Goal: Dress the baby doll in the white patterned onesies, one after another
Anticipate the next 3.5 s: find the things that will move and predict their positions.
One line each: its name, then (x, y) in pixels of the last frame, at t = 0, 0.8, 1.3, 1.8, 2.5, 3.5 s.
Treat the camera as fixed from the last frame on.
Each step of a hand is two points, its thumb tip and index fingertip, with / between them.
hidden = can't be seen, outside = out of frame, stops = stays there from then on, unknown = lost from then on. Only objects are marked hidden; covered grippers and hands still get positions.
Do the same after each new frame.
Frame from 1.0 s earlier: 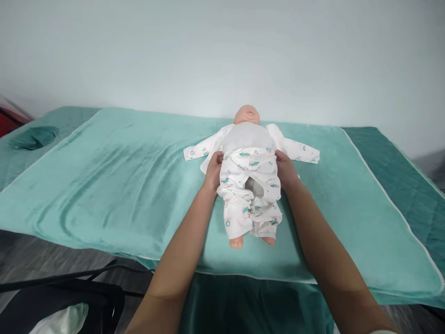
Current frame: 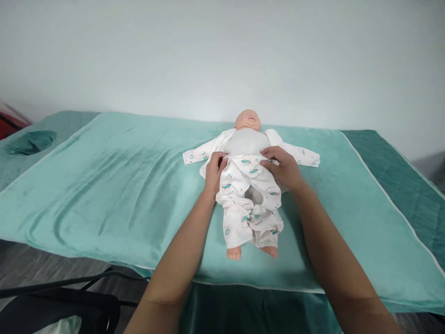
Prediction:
white patterned baby pants: (250, 197) (250, 187) (249, 188) (251, 186) (247, 184) (248, 181)
left hand: (228, 157)/(227, 157) (234, 140)/(231, 141) (236, 137)/(233, 138) (233, 133)/(232, 133) (222, 169)/(223, 155) (209, 193)/(214, 190)
right hand: (261, 161)/(269, 163) (257, 139)/(264, 145) (255, 135)/(260, 140) (258, 133)/(261, 137) (268, 157)/(264, 147) (281, 181)/(281, 175)

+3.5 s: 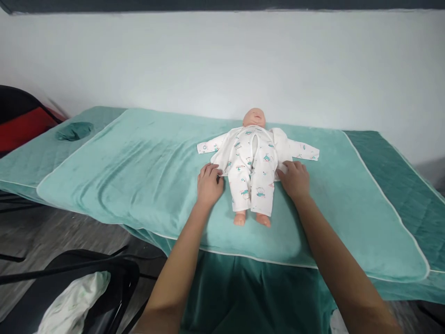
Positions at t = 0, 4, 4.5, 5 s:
white patterned baby pants: (252, 171) (253, 179) stops
right hand: (281, 172)/(281, 167) (266, 149)/(265, 147) (269, 150)/(265, 149) (271, 148)/(267, 148)

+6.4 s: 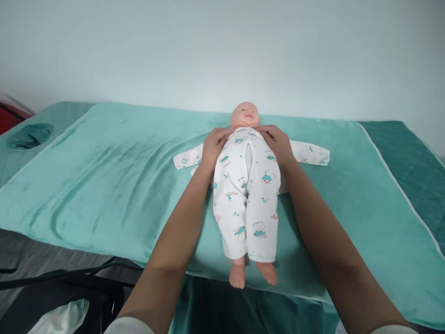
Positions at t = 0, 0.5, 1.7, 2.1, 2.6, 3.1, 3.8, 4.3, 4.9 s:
white patterned baby pants: (246, 193) (247, 188) (245, 225) (249, 204) (252, 222) (252, 210) (252, 197) (245, 189) (247, 193)
left hand: (228, 136)/(233, 133) (222, 197)/(226, 187) (210, 274)/(213, 275) (253, 262)/(259, 255) (263, 267)/(267, 266) (221, 226)/(229, 219) (228, 196)/(235, 188) (235, 191)/(237, 173) (227, 185)/(229, 184)
right hand: (264, 133)/(257, 132) (278, 197)/(272, 189) (239, 291)/(237, 292) (276, 254)/(275, 251) (287, 288)/(289, 291) (297, 243)/(285, 234) (267, 192)/(264, 185) (260, 189)/(256, 183) (258, 195)/(260, 190)

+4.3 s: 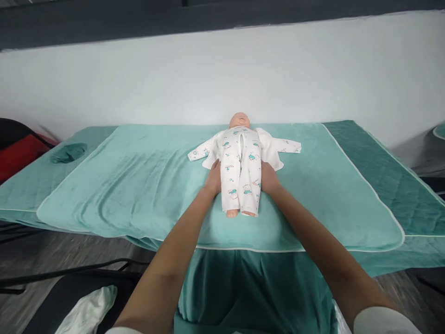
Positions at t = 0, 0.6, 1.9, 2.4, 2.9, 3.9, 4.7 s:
white patterned baby shirt: (242, 148) (242, 148) (243, 154) (240, 155) (240, 158) (241, 162) (241, 163)
left hand: (234, 175)/(234, 164) (228, 173)/(229, 173) (208, 166)/(203, 166) (205, 166)/(205, 169) (205, 152)/(209, 161) (235, 127)/(236, 130) (241, 128)/(239, 129)
right hand: (253, 173)/(249, 170) (251, 177)/(252, 174) (268, 159)/(274, 158) (258, 150)/(257, 152) (247, 130)/(247, 132) (245, 131)/(241, 129) (243, 135)/(239, 132)

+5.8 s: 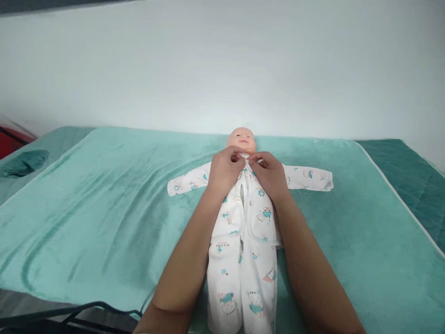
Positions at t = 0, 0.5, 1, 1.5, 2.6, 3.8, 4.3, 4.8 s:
left hand: (241, 160)/(246, 154) (246, 157)/(246, 156) (241, 163)/(247, 156) (240, 161)/(246, 155) (241, 159)/(243, 155) (238, 160)/(246, 159) (232, 162)/(245, 160) (230, 163)/(243, 158)

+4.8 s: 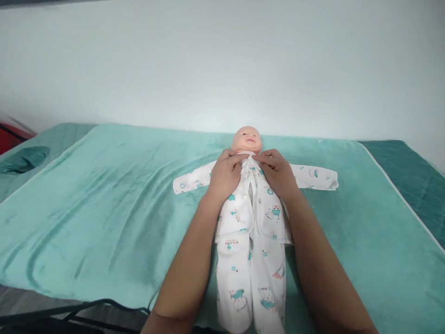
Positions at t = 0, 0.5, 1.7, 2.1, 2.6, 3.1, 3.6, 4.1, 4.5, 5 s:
left hand: (238, 161)/(250, 156) (240, 170)/(246, 166) (252, 175)/(251, 178) (251, 177)/(251, 180) (251, 177)/(251, 180) (250, 178)/(250, 182) (249, 180)/(251, 178) (246, 181)/(250, 172) stops
right hand: (262, 161)/(251, 160) (263, 176)/(262, 176) (255, 175)/(263, 188) (258, 175)/(264, 189) (256, 183)/(254, 179) (253, 184)/(253, 178) (253, 185)/(250, 175) (252, 184)/(253, 173) (253, 180)/(253, 176) (252, 178)/(253, 178)

